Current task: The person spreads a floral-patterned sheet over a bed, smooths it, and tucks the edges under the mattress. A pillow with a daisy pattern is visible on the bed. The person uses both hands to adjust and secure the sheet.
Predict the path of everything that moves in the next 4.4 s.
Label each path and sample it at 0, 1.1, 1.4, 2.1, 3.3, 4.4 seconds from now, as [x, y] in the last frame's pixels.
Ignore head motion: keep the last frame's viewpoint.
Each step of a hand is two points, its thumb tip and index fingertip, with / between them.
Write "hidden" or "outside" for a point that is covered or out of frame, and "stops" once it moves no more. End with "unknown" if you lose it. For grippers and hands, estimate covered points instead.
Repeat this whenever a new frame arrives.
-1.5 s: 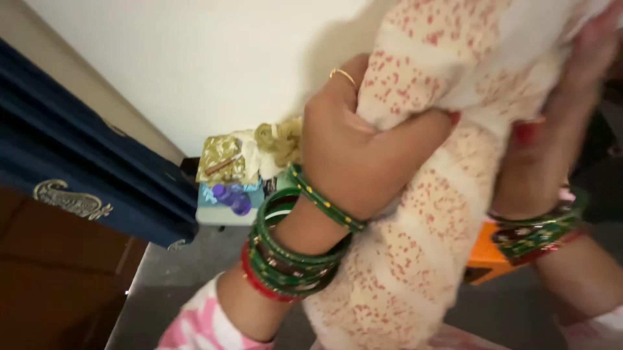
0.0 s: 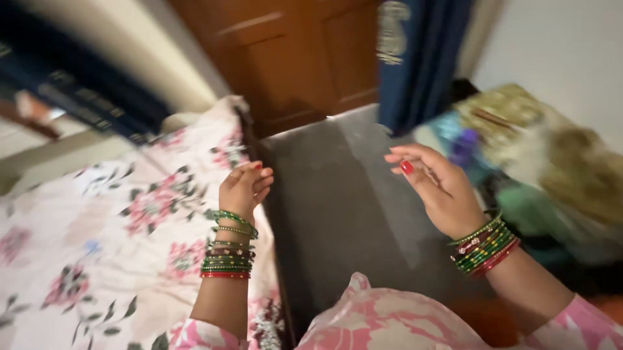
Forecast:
pink floral bed sheet: [127, 243] [127, 243] [75, 255] [120, 290] [123, 302] [128, 314]
left hand: [259, 170]/[260, 164] [127, 269]/[110, 279] [179, 254]/[158, 268] [192, 291]/[178, 310] [200, 297]/[199, 300] [214, 290]/[212, 285]
right hand: [404, 169]/[395, 150] [221, 203]/[210, 199] [237, 195]/[229, 194] [233, 226]/[220, 228] [229, 231]/[235, 227] [273, 200]/[277, 200]

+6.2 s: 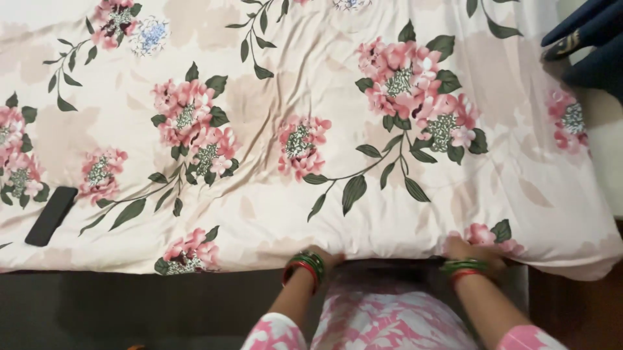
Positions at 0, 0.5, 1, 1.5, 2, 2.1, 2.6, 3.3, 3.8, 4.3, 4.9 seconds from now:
pink floral bed sheet: [292, 131] [264, 120] [239, 118] [230, 134] [249, 149] [251, 149] [233, 148] [180, 136] [168, 105] [180, 133] [136, 113]
left hand: [346, 253]/[320, 258] [249, 170]/[238, 167] [185, 236]/[178, 230] [184, 222]/[177, 242] [192, 213]/[189, 238] [199, 219]/[195, 236] [205, 240]/[207, 260] [119, 261]/[126, 262] [61, 272]/[68, 272] [55, 253]/[62, 250] [58, 249]/[65, 247]
right hand: [448, 251]/[462, 245] [344, 185]/[348, 170] [322, 217]/[325, 197] [331, 219]/[345, 233] [342, 211]/[352, 226] [346, 212]/[359, 227] [339, 234]/[346, 263] [242, 216]/[258, 208] [277, 225]/[304, 198] [263, 225]/[288, 203] [190, 254]/[215, 232]

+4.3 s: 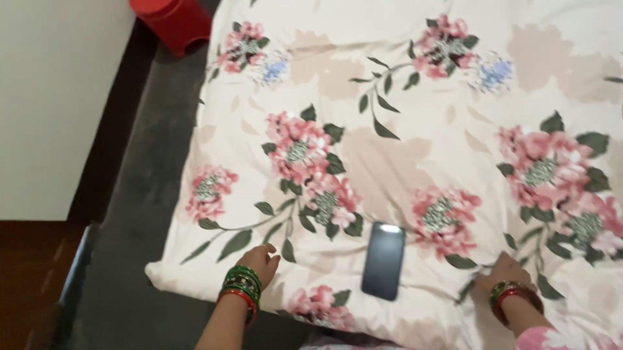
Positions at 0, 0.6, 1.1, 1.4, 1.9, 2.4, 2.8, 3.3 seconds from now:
pink floral bed sheet: [399, 165] [411, 147] [411, 147] [411, 147] [411, 147] [411, 147] [411, 147] [388, 119]
left hand: [279, 258]/[275, 254] [260, 250]/[259, 249] [257, 186]/[265, 170] [240, 217]/[243, 192] [148, 241]/[160, 215] [175, 236]/[185, 220] [217, 229]/[227, 209] [232, 216]/[253, 213]
right hand: [475, 279]/[499, 261] [434, 298]/[461, 281] outside outside outside outside [257, 348]/[277, 347] [242, 325]/[254, 315]

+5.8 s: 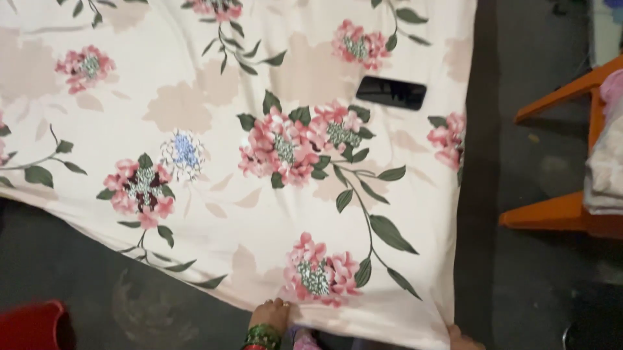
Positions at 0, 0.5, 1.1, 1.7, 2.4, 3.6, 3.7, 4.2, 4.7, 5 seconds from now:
pink floral bed sheet: [253, 141] [260, 158] [259, 165] [265, 165] [265, 161] [275, 151] [275, 152] [281, 152] [288, 156] [288, 154]
left hand: [284, 314]/[287, 308] [272, 215]/[273, 230] [261, 199]/[273, 218] [247, 193]/[252, 201] [251, 175]/[251, 202] [242, 148]/[242, 151] [244, 149]/[245, 151] [250, 149]/[248, 173] [239, 154]/[240, 153] [249, 171]/[209, 176]
right hand: [441, 340]/[453, 334] [353, 246]/[348, 244] [365, 194]/[362, 201] [382, 204]/[376, 206] [343, 220]/[346, 221] [329, 173]/[328, 173] [327, 174]/[326, 171] [338, 158]/[333, 178] [336, 178]/[331, 171] [317, 208]/[331, 211]

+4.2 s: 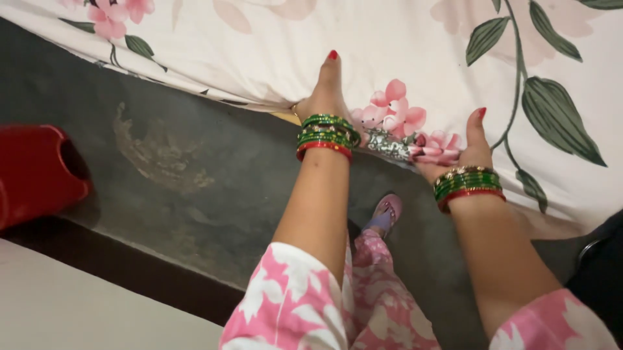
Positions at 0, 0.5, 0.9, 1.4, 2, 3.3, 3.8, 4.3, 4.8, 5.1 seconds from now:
pink floral bed sheet: [360, 63] [377, 71] [379, 63] [336, 63] [338, 86] [161, 34] outside outside outside outside
left hand: [330, 53]/[313, 96] [305, 58]/[306, 55] [314, 92]/[249, 87] unknown
right hand: [482, 105]/[448, 134] [464, 142]/[455, 125] [406, 178]/[424, 183] [339, 135]/[363, 41] [373, 189]/[403, 129] [170, 112]/[211, 4] [143, 133]/[186, 58] [64, 24]/outside [53, 21]/outside [55, 21]/outside

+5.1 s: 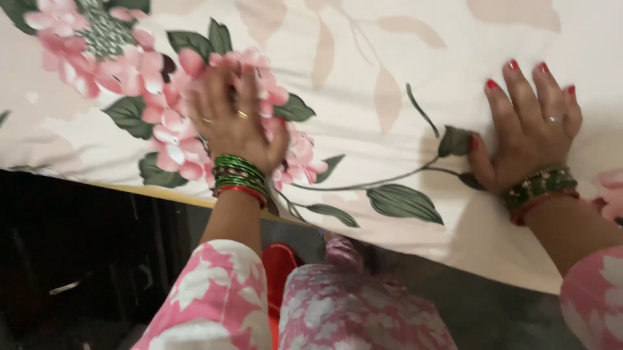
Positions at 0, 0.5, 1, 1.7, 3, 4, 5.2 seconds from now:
pink floral bed sheet: [341, 112] [356, 120] [339, 116] [336, 119] [276, 34] [259, 110] [284, 64]
left hand: [282, 117]/[250, 70] [270, 109]/[241, 66] [272, 112]/[243, 72] [266, 111]/[236, 71] [245, 96]/[225, 48] [243, 137]/[224, 84] [216, 211]/[206, 182]
right hand: [472, 137]/[487, 88] [472, 131]/[488, 80] [475, 134]/[492, 83] [472, 126]/[486, 74] [438, 140]/[448, 100] [489, 148]/[510, 87] [384, 232]/[397, 203]

